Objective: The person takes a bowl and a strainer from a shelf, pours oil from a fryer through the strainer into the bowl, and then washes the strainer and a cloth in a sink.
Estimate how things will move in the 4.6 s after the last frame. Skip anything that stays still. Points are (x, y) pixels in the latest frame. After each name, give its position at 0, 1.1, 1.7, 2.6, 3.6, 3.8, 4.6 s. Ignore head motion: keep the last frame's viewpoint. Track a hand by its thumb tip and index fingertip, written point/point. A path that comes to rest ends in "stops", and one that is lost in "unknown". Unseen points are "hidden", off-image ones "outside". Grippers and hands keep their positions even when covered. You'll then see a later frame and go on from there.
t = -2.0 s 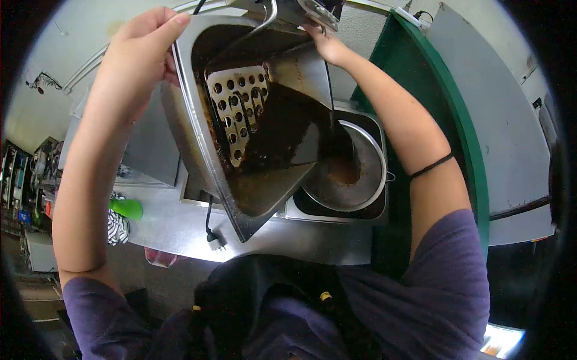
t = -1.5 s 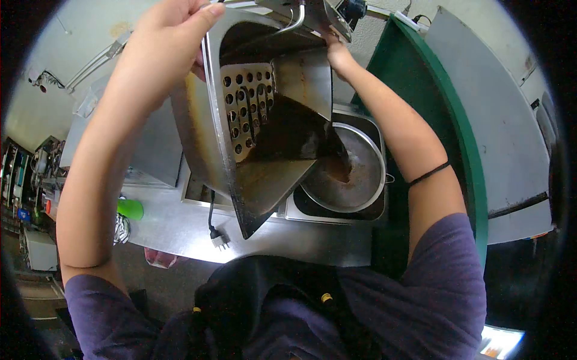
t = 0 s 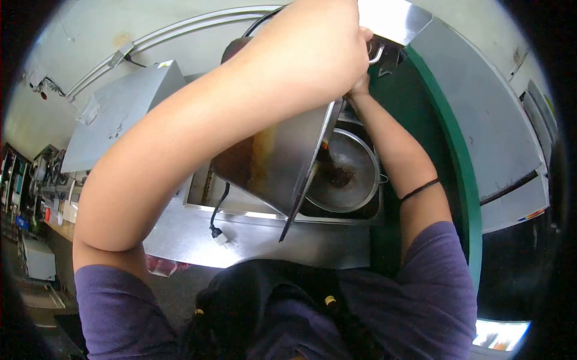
steel deep fryer tank with control box: (275, 148) (287, 137) (266, 148) (244, 136) (248, 96) (249, 90) (262, 85)
left hand: (370, 27)/(345, 36) (229, 59)/(223, 81) (193, 188)/(200, 186) (205, 193)/(197, 198) (243, 114)/(238, 115) (248, 103)/(242, 104) (238, 114)/(219, 103)
right hand: (358, 53)/(342, 51) (318, 43)/(321, 43) (256, 46)/(255, 45) (177, 72)/(184, 71) (161, 86)/(166, 89) (161, 82)/(164, 85) (376, 20)/(369, 19)

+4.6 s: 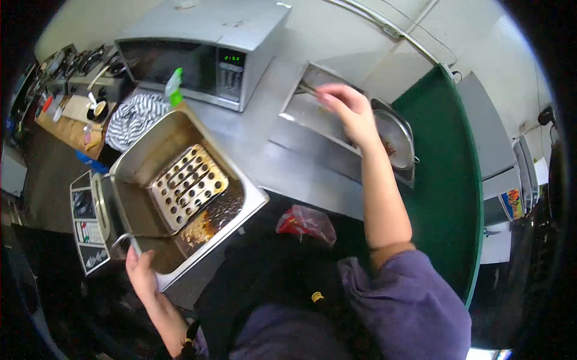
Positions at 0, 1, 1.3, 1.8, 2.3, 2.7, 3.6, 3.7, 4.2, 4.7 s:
steel deep fryer tank with control box: (176, 202) (162, 226) (158, 227) (157, 227) (155, 229) (158, 231) (161, 237) stops
round metal mesh strainer: (392, 139) (395, 167) (408, 152) (422, 135) (438, 141) (441, 139) (435, 149) (439, 149) (449, 146) (447, 148)
left hand: (148, 255)/(143, 237) (146, 286)/(140, 271) (143, 285)/(134, 268) (142, 283)/(134, 267) (142, 284)/(135, 268) (144, 285)/(138, 269) (145, 288)/(140, 271) stops
right hand: (327, 102)/(322, 96) (412, 149)/(416, 152) (423, 143)/(422, 149) (432, 154)/(430, 163) (430, 174)/(431, 177) (433, 172)/(433, 175) (468, 161)/(470, 161) (471, 160)/(474, 158) (480, 160)/(486, 153) (479, 161)/(485, 153)

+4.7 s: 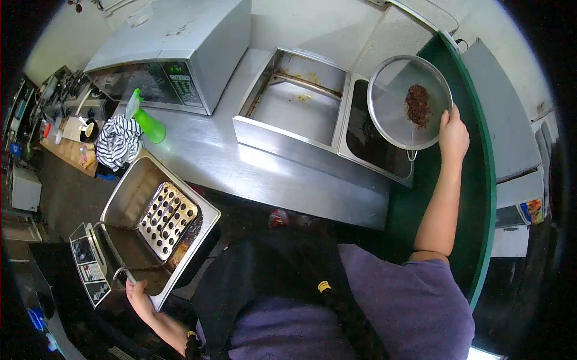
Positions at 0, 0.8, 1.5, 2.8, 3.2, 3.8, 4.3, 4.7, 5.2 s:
steel deep fryer tank with control box: (153, 231) (157, 232) (160, 231) (158, 235) (156, 241) (142, 222) (120, 215) (96, 190) (100, 184)
round metal mesh strainer: (409, 103) (405, 106) (409, 97) (383, 82) (141, 197) (142, 209) (124, 197) (95, 177) (99, 172)
left hand: (142, 283)/(137, 269) (143, 283)/(138, 269) (144, 283)/(139, 267) (142, 282)/(137, 265) (141, 281)/(137, 265) (148, 269)/(139, 257) (138, 248)/(129, 240) (98, 211)/(94, 208) (102, 206)/(97, 201)
right hand: (447, 112)/(452, 105) (435, 131)/(433, 135) (433, 131)/(433, 136) (424, 120)/(420, 122) (181, 167)/(182, 165) (151, 177)/(147, 164) (130, 161)/(128, 152) (113, 142)/(117, 148) (116, 127)/(123, 142)

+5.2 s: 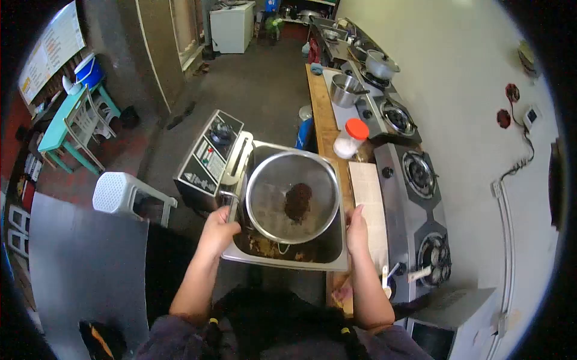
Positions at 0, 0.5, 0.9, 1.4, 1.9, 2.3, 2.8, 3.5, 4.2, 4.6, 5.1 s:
steel deep fryer tank with control box: (275, 202) (283, 216) (288, 210) (307, 219) (307, 221) (310, 227) (304, 226) (287, 229) (271, 221) (270, 212) (291, 211)
round metal mesh strainer: (292, 197) (298, 212) (303, 205) (322, 216) (323, 218) (326, 226) (326, 224) (308, 228) (292, 218) (295, 204) (313, 211)
left hand: (241, 228)/(247, 216) (253, 251)/(260, 237) (265, 243)/(273, 231) (274, 254)/(272, 244) (269, 263)/(276, 253) (263, 272)/(270, 264) (249, 262)/(254, 259) (226, 252)/(232, 250) (219, 237)/(225, 232) (223, 234)/(227, 220) (258, 247)/(259, 242)
right hand: (359, 203)/(339, 214) (372, 221)/(346, 232) (356, 223)/(346, 222) (367, 256)/(362, 244) (363, 264)/(358, 253) (358, 278)/(359, 267) (347, 286)/(351, 275) (313, 294)/(317, 283) (289, 277)/(291, 265) (304, 253)/(307, 243) (334, 243)/(338, 235)

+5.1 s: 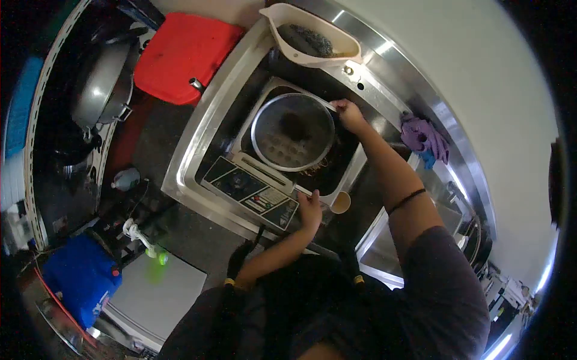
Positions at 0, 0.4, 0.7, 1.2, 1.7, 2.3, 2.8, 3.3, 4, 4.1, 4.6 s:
round metal mesh strainer: (292, 131) (285, 133) (286, 142) stops
chrome faucet handle: (458, 190) (458, 190) (458, 190) (458, 190) (457, 208) (449, 195) stops
left hand: (316, 191)/(309, 192) (314, 191)/(310, 192) (353, 213)/(352, 214) (436, 220)/(439, 206) (452, 207)/(451, 199) (419, 234)/(416, 237) (417, 245)/(414, 247) (419, 251)/(418, 256) (410, 250)/(412, 252) (409, 251)/(410, 251) (416, 249)/(417, 253)
right hand: (336, 110)/(329, 105) (335, 120)/(333, 108) (412, 228)/(415, 218) (455, 283)/(463, 282) (449, 289)/(455, 286) (443, 275)/(450, 265) (437, 274)/(443, 266) (433, 252)/(433, 248) (465, 239)/(469, 236) (466, 239)/(469, 235) (462, 243)/(465, 239)

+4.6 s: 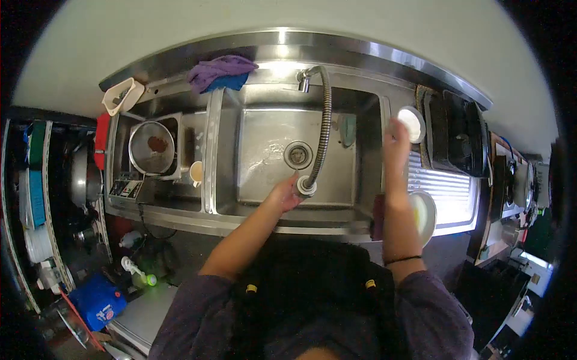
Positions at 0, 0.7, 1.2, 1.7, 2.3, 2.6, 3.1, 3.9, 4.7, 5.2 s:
chrome faucet handle: (303, 85) (303, 85) (303, 85) (303, 85) (303, 80) (308, 85) (325, 100) hidden hidden hidden
small blue-gray cloth: hidden hidden hidden hidden hidden hidden (488, 255) (488, 255) (453, 299) (383, 296)
left hand: (297, 174)/(307, 178) (301, 165)/(306, 172) (314, 177)/(315, 180) (311, 191)/(317, 190) (304, 99)/(308, 96) (307, 102)/(308, 98) (298, 131)/(303, 123) (483, 273)/(482, 272) (458, 306)/(463, 305) (385, 325)/(381, 327)
right hand: (384, 130)/(387, 122) (293, 177)/(297, 170) (316, 178)/(297, 174) (311, 179)/(309, 178) (290, 199)/(295, 192) (307, 212)/(311, 198) (363, 308)/(366, 307) (380, 334)/(380, 334) (453, 309)/(456, 303) (399, 308)/(400, 304)

